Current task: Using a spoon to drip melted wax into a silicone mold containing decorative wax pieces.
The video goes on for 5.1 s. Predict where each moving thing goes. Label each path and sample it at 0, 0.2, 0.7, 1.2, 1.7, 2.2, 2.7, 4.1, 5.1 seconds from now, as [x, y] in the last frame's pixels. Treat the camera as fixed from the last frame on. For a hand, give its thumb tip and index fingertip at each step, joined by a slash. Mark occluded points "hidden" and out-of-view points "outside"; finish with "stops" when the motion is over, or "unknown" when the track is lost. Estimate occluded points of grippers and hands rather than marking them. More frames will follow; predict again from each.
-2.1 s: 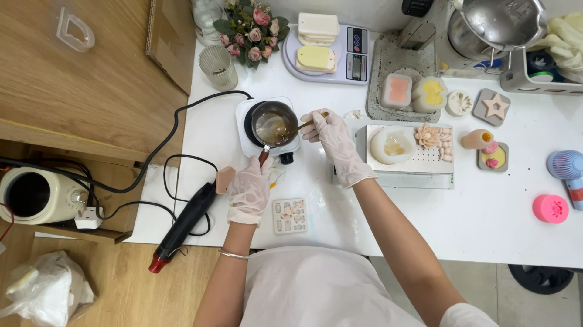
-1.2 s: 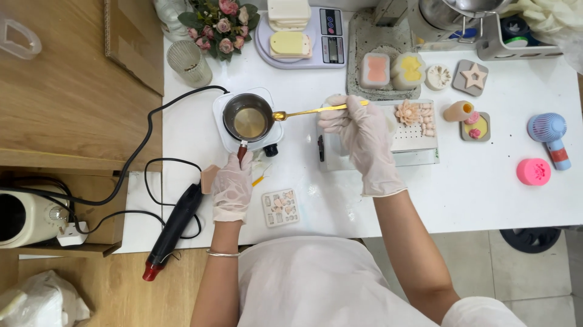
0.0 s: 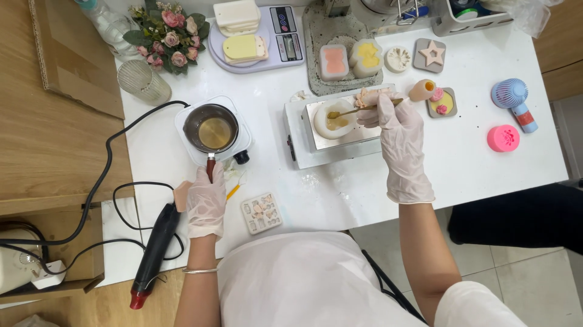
long gold spoon: [364, 108] [363, 107] [237, 124] [242, 127] [249, 122] [329, 105] [373, 116] [236, 120] [272, 104]
left hand: [220, 167]/[209, 175] [218, 164]/[222, 172] [212, 164]/[212, 170] [217, 165]/[210, 168] [213, 163]/[212, 166] [212, 163]/[213, 169] [211, 163]/[213, 170] [209, 161]/[204, 165] [210, 160]/[207, 167]
right hand: [384, 94]/[367, 102] [381, 97]/[368, 99] [249, 110]/[238, 116] [257, 111]/[247, 121] [274, 106]/[257, 114] [366, 97]/[341, 99] [405, 110]/[385, 110] [244, 103]/[239, 113] [305, 88]/[286, 94]

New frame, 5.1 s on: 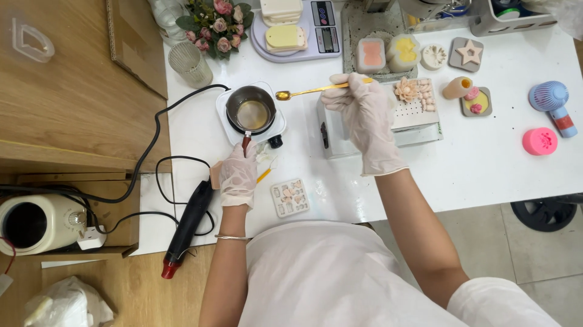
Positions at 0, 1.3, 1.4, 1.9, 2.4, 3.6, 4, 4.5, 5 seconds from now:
long gold spoon: [323, 88] [412, 106] [412, 106] [294, 103] [279, 108] [395, 101] [415, 109] [426, 106] [303, 103]
right hand: [357, 73]/[337, 80] [445, 100]/[433, 105] [445, 102]/[434, 106] [309, 98]/[299, 98] [291, 91]/[285, 102] [433, 95]/[410, 96] [445, 103]/[431, 108] [467, 103]/[442, 106] [326, 92]/[312, 95]

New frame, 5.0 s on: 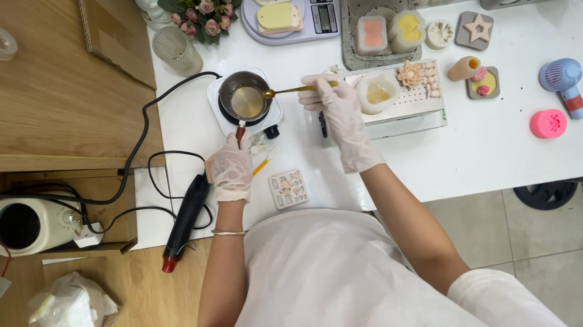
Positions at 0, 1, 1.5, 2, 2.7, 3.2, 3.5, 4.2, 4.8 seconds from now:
long gold spoon: [300, 89] [281, 82] [312, 66] [420, 64] [417, 73] [420, 64] [296, 83] [282, 94] [339, 70]
right hand: [324, 77]/[309, 80] [298, 57]/[289, 72] [343, 38]/[324, 54] [464, 44]/[436, 56] [451, 47]/[427, 63] [461, 41]/[437, 52] [317, 63]/[304, 70] [302, 75]/[291, 86] [374, 49]/[352, 59]

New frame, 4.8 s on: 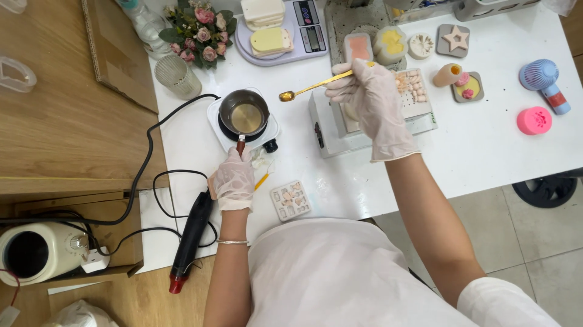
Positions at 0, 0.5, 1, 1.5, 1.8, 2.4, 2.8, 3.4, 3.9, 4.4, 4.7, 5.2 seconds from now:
long gold spoon: [326, 82] [417, 86] [404, 87] [400, 91] [394, 101] [300, 106] [275, 109] [282, 106] [359, 90] [414, 103] [410, 106] [426, 109]
right hand: [357, 61]/[338, 71] [453, 68]/[429, 78] [430, 68]/[412, 78] [418, 77]/[400, 87] [409, 91]/[396, 96] [320, 95]/[300, 100] [285, 92]/[279, 102] [305, 88]/[290, 97] [399, 78]/[375, 82] [450, 95]/[432, 99] [442, 101]/[427, 104] [462, 104]/[441, 107]

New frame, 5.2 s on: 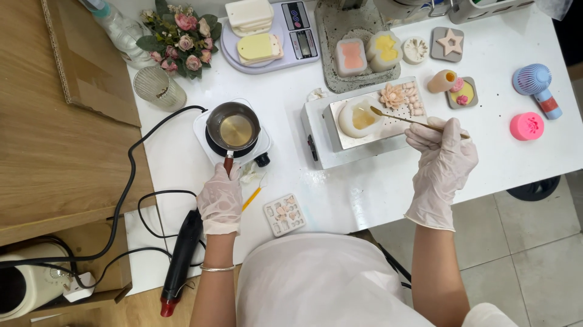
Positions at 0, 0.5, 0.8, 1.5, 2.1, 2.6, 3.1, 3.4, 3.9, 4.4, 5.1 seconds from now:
long gold spoon: [420, 124] [326, 114] [257, 120] [260, 120] [260, 121] [266, 119] [266, 119] [270, 118] [358, 100] [403, 108] [417, 115]
right hand: [458, 121]/[436, 121] [353, 107]/[337, 109] [271, 112]/[261, 115] [271, 104]/[267, 112] [275, 102]/[267, 110] [277, 103]/[270, 111] [287, 100]/[276, 109] [296, 100]/[281, 108] [399, 89]/[380, 92] [440, 102]/[424, 103] [454, 111]/[437, 114]

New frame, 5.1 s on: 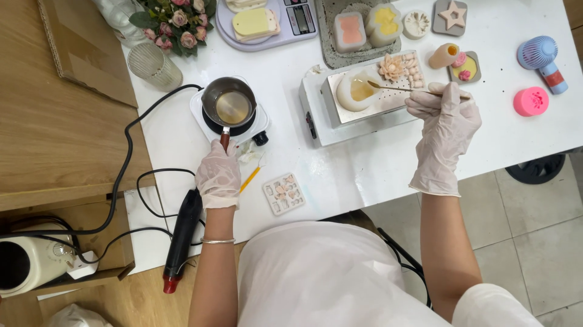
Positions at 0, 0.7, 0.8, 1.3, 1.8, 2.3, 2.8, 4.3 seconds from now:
long gold spoon: [418, 91] [326, 98] [279, 102] [263, 99] [262, 103] [270, 92] [352, 69] [339, 78]
right hand: [456, 85]/[439, 90] [362, 89]/[343, 89] [301, 91]/[287, 95] [273, 80]/[267, 92] [284, 81]/[272, 92] [298, 74]/[281, 83] [397, 56]/[375, 59] [379, 68]/[360, 67]

